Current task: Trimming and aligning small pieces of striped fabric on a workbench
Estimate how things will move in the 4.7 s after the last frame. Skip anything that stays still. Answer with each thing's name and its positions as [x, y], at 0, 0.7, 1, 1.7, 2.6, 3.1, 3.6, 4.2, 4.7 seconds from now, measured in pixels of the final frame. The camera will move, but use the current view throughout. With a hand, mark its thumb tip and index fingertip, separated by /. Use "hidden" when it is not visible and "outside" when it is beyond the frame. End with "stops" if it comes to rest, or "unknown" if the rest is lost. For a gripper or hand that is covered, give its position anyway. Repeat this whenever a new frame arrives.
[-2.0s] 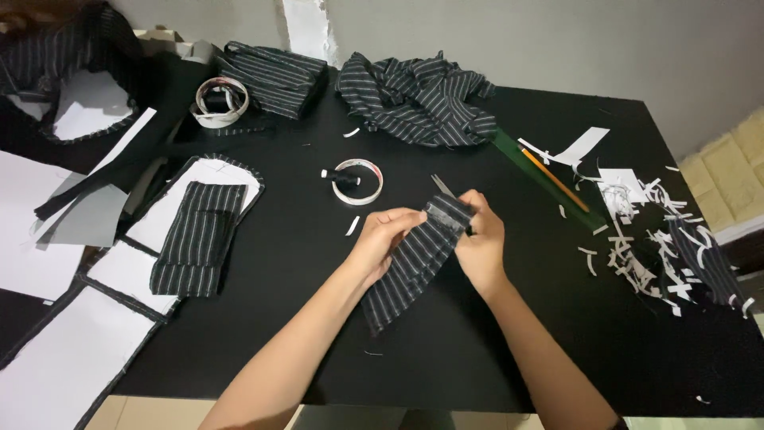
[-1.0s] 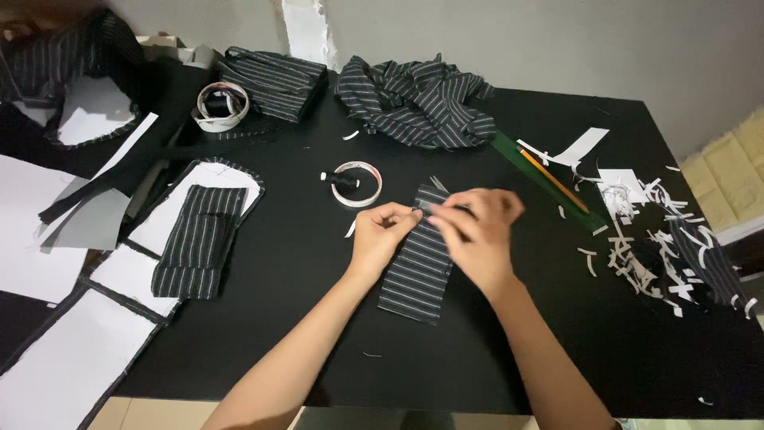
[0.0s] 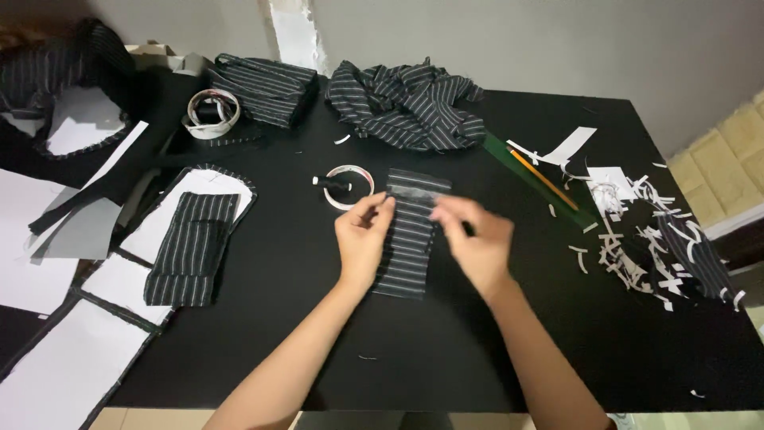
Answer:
striped fabric strip: [409, 234] [415, 242] [418, 248] [419, 236] [391, 228] [420, 255] [420, 260] [411, 270] [412, 266]
left hand: [392, 202]/[391, 196] [408, 208]/[403, 199] [419, 218]/[419, 214] [406, 208]/[403, 201] [373, 191]/[375, 191] [418, 215]/[420, 214] [417, 219]/[419, 217] [423, 226]/[429, 225] [420, 222]/[426, 222]
right hand: [435, 211]/[435, 199] [426, 218]/[419, 214] [428, 218]/[423, 219] [477, 189]/[457, 197] [601, 219]/[619, 223] [432, 226]/[434, 214] [432, 220]/[437, 215] [436, 217]/[438, 228] [431, 219]/[438, 224]

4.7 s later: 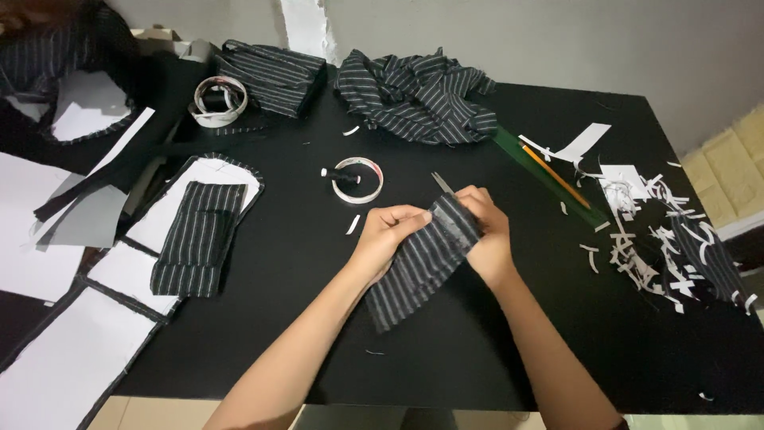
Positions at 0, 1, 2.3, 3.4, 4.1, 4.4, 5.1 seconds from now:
striped fabric strip: [421, 260] [418, 261] [418, 242] [431, 255] [425, 248] [430, 255] [425, 249]
sewing needle: hidden hidden [425, 209] [443, 207] [438, 206] [436, 206] [428, 203]
left hand: [431, 216]/[437, 216] [424, 216]/[423, 213] [424, 205]/[418, 191] [439, 222]/[445, 221] [425, 212]/[430, 209] [433, 217]/[439, 216] [424, 211]/[428, 207]
right hand: [442, 214]/[450, 219] [441, 205]/[447, 203] [429, 215]/[427, 211] [453, 213]/[445, 218] [437, 213]/[429, 215] [443, 212]/[438, 219] [436, 215]/[439, 227]

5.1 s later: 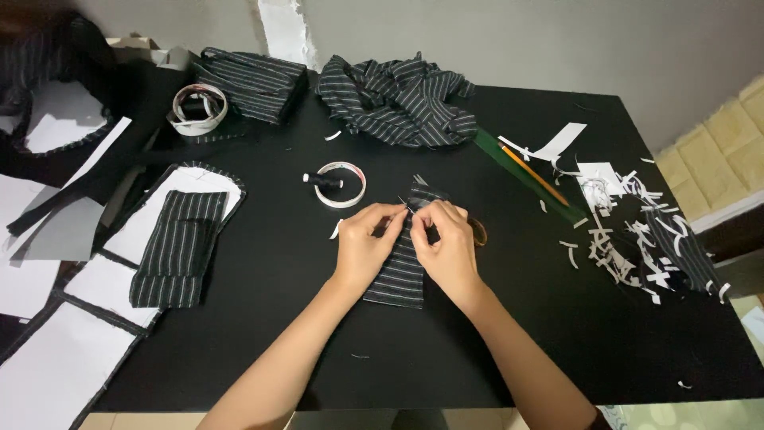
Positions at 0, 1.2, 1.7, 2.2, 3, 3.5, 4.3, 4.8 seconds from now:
striped fabric strip: [406, 252] [424, 261] [390, 238] [402, 243] [400, 252] [397, 262] [413, 261] [404, 245]
left hand: [404, 214]/[407, 211] [426, 224]/[426, 205] [387, 205]/[390, 203] [399, 212]/[400, 206] [408, 216]/[413, 217] [408, 219]/[410, 224] [412, 224]/[411, 226] [402, 211]/[395, 217]
right hand: [416, 218]/[419, 230] [455, 207]/[445, 207] [625, 213]/[633, 228] [436, 207]/[432, 202] [419, 220]/[429, 227] [424, 220]/[432, 228] [432, 214]/[435, 227] [443, 193]/[447, 196]

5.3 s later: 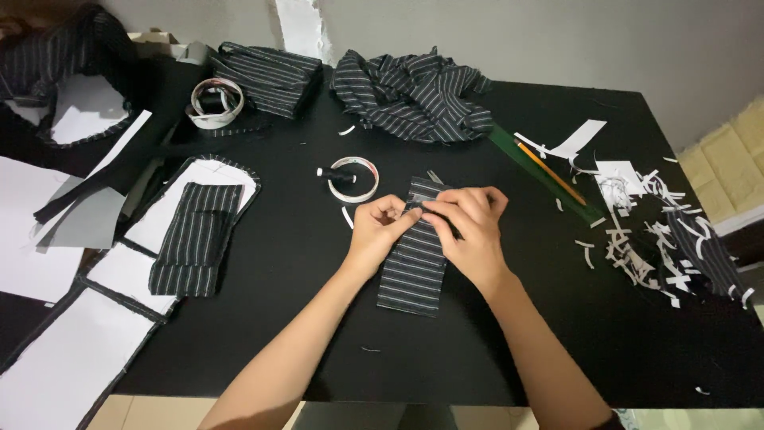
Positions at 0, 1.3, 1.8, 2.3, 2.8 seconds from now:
striped fabric strip: [417, 250] [417, 232] [426, 236] [431, 238] [425, 245]
left hand: [419, 212]/[412, 219] [414, 203]/[409, 192] [426, 214]/[433, 208] [426, 218]/[426, 213] [425, 219]/[420, 212]
right hand: [425, 211]/[425, 207] [428, 211]/[426, 205] [443, 211]/[436, 213] [440, 206]/[434, 224] [438, 221]/[431, 214]

